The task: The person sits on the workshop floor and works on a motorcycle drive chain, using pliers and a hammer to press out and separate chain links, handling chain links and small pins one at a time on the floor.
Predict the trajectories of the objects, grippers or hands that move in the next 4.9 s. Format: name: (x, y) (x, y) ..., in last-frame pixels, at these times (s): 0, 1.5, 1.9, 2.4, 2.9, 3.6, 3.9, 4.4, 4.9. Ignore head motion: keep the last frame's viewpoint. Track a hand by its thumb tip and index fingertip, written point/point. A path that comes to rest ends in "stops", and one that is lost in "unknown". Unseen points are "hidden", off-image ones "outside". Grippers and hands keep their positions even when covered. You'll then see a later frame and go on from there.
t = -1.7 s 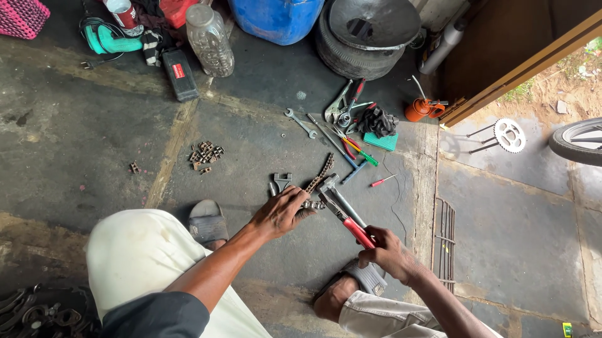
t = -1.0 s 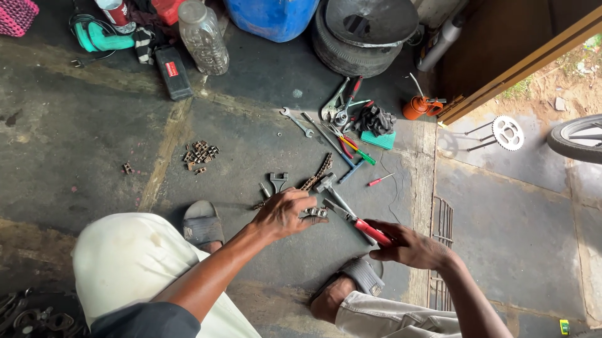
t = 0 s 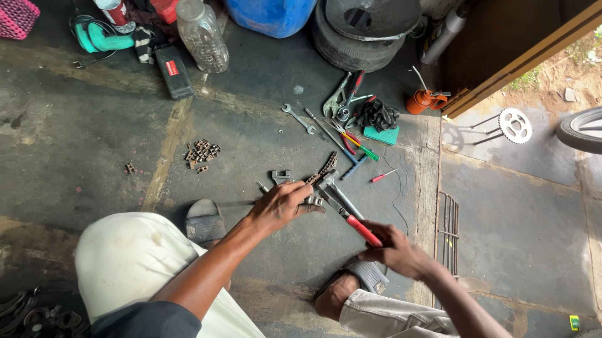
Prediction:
large red-handled pliers: (354, 222) (363, 216) (338, 227) (342, 226) (345, 226) (352, 226) (351, 224) (356, 218) (361, 218)
left hand: (318, 212)/(309, 197) (312, 179)/(318, 186) (314, 179)/(319, 191) (318, 182)/(327, 182) (320, 186)/(323, 194) (323, 192)/(326, 204) (322, 192)/(321, 202) (323, 196)/(323, 206) (326, 197)/(326, 206)
right hand: (361, 257)/(365, 222) (357, 230)/(351, 237) (339, 246)/(337, 231) (337, 243)/(345, 208) (338, 243)/(349, 206) (342, 242)/(356, 204) (345, 241)/(354, 203) (348, 236)/(361, 199) (354, 232)/(364, 197)

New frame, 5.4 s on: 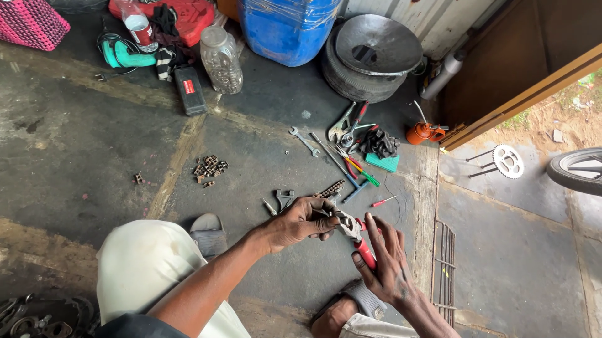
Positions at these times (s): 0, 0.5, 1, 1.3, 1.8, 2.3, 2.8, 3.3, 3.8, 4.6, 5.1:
large red-handled pliers: (360, 242) (349, 245) (347, 246) (348, 246) (345, 244) (343, 242) (342, 240) (349, 230) (437, 207) (441, 217) (356, 249)
motorcycle drive chain: (323, 198) (322, 197) (319, 199) (318, 199) (318, 199) (317, 197) (317, 198) (313, 201) (345, 191) (287, 175) (277, 224)
left hand: (337, 223)/(336, 223) (336, 216)/(335, 219) (337, 216)/(334, 225) (335, 213)/(334, 223) (335, 210)/(334, 219) (333, 207)/(327, 218) (327, 197)/(327, 208) (328, 209)/(316, 199) (316, 204)/(308, 209) (286, 179)/(284, 197) (269, 209)/(255, 205)
right hand: (356, 256)/(371, 214) (341, 272)/(357, 216) (332, 266)/(358, 217) (332, 268)/(354, 221) (328, 271)/(352, 219) (327, 267)/(346, 225) (328, 286)/(346, 227) (347, 286)/(352, 225) (413, 266)/(416, 206) (421, 263)/(419, 222) (348, 275)/(349, 259)

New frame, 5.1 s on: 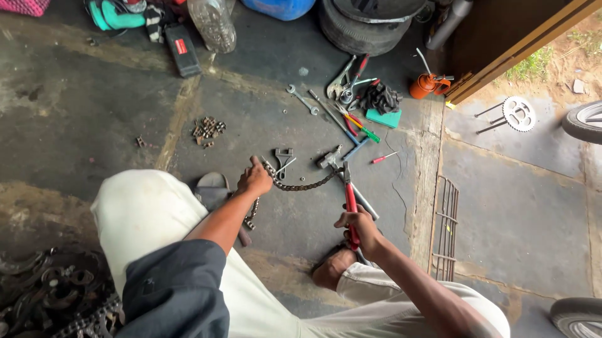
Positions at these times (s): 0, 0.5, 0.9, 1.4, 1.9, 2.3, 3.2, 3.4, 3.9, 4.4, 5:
large red-handled pliers: (350, 199) (345, 210) (318, 221) (304, 213) (308, 219) (308, 219) (304, 220) (306, 218) (303, 221) (304, 220) (308, 218)
motorcycle drive chain: (275, 179) (263, 185) (254, 178) (245, 188) (251, 200) (251, 203) (284, 204) (289, 203) (281, 205) stops
left hand: (269, 167)/(255, 164) (320, 198)/(312, 175) (295, 191)/(293, 192) (279, 201)/(280, 200) (313, 203)/(299, 212) (318, 215)/(317, 228) (317, 216)/(311, 226) (317, 219)/(304, 227) (315, 218)/(307, 231) (317, 222)/(313, 229) (319, 226)/(302, 226)
right hand: (341, 222)/(344, 209) (332, 224)/(339, 219) (309, 237)/(315, 234) (295, 230)/(300, 227) (300, 233)/(305, 231) (305, 231)/(303, 234) (301, 236)/(303, 227) (300, 236)/(301, 227) (301, 238)/(301, 239) (307, 239)/(304, 241) (320, 243)/(309, 239)

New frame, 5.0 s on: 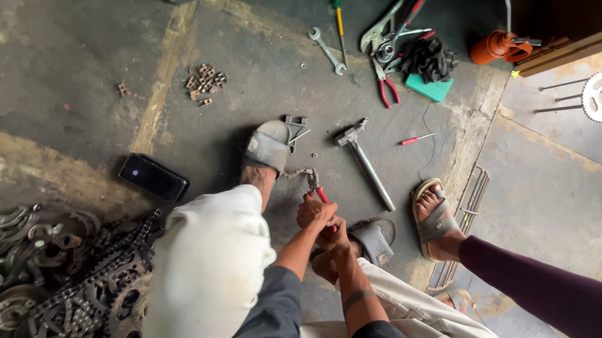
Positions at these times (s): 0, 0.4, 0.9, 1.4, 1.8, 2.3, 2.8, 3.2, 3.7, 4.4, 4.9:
large red-handled pliers: (319, 196) (322, 200) (327, 193) (323, 210) (321, 208) (328, 196) (333, 191) (328, 188) (333, 187) (372, 199) (393, 220)
motorcycle drive chain: (294, 174) (296, 177) (307, 168) (300, 183) (300, 180) (309, 173) (309, 167) (308, 159) (312, 157) (268, 170) (247, 221)
left hand: (331, 209)/(311, 203) (320, 188)/(309, 195) (313, 179)/(305, 169) (343, 212)/(328, 221) (333, 212)/(324, 218) (339, 202)/(317, 209) (348, 206)/(328, 211) (350, 207)/(321, 197) (318, 171)/(307, 160) (333, 167)/(331, 153) (342, 176)/(341, 167)
right hand: (328, 223)/(317, 216) (323, 220)/(316, 215) (326, 205)/(324, 202) (327, 226)/(321, 226) (314, 228)/(311, 225) (320, 212)/(318, 212) (335, 214)/(318, 203) (336, 215)/(327, 204) (344, 205)/(327, 194) (366, 208)/(367, 206) (410, 252)/(400, 232)

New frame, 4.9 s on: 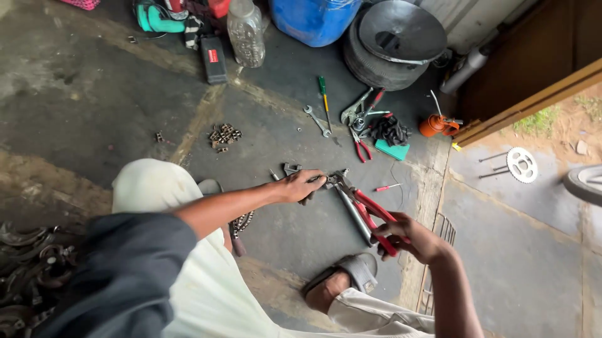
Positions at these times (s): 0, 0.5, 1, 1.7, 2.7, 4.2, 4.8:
large red-handled pliers: (365, 208) (350, 196) (347, 207) (348, 217) (341, 233) (346, 231) (344, 222)
motorcycle drive chain: (244, 221) (238, 188) (250, 183) (255, 184) (263, 185) (253, 189) (251, 191)
left hand: (325, 181)/(324, 180) (316, 174)/(309, 183) (332, 190)/(321, 176) (331, 207)/(326, 188) (337, 213)/(331, 193) (347, 208)/(322, 201) (344, 212)/(319, 199)
right hand: (379, 229)/(372, 222) (355, 235)/(356, 202) (330, 221)/(340, 200) (332, 217)/(337, 194) (328, 226)/(331, 229) (333, 244)/(336, 221) (334, 237)/(339, 213)

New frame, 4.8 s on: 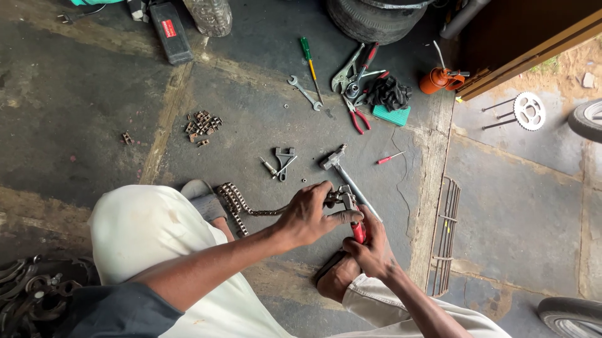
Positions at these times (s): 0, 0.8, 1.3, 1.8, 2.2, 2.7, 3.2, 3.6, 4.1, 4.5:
large red-handled pliers: (357, 225) (348, 226) (355, 252) (350, 241) (345, 247) (334, 246) (329, 244) (307, 217) (303, 226) (303, 224)
motorcycle drive chain: (249, 210) (254, 216) (246, 212) (245, 216) (259, 231) (264, 230) (259, 229) (249, 205) (272, 211) (294, 201)
left hand: (359, 224)/(327, 206) (357, 213)/(326, 201) (360, 251)/(327, 219) (357, 227)/(333, 192) (358, 244)/(334, 238) (351, 225)/(333, 237) (350, 216)/(334, 237) (324, 215)/(307, 225) (313, 223)/(309, 232) (315, 214)/(305, 230)
right hand: (348, 244)/(350, 215) (343, 236)/(347, 222) (348, 287)/(344, 277) (339, 260)/(341, 241) (336, 255)/(331, 255) (317, 269)/(323, 241) (316, 282)/(317, 249) (303, 235)/(300, 241) (297, 233)/(294, 236) (301, 228)/(295, 231)

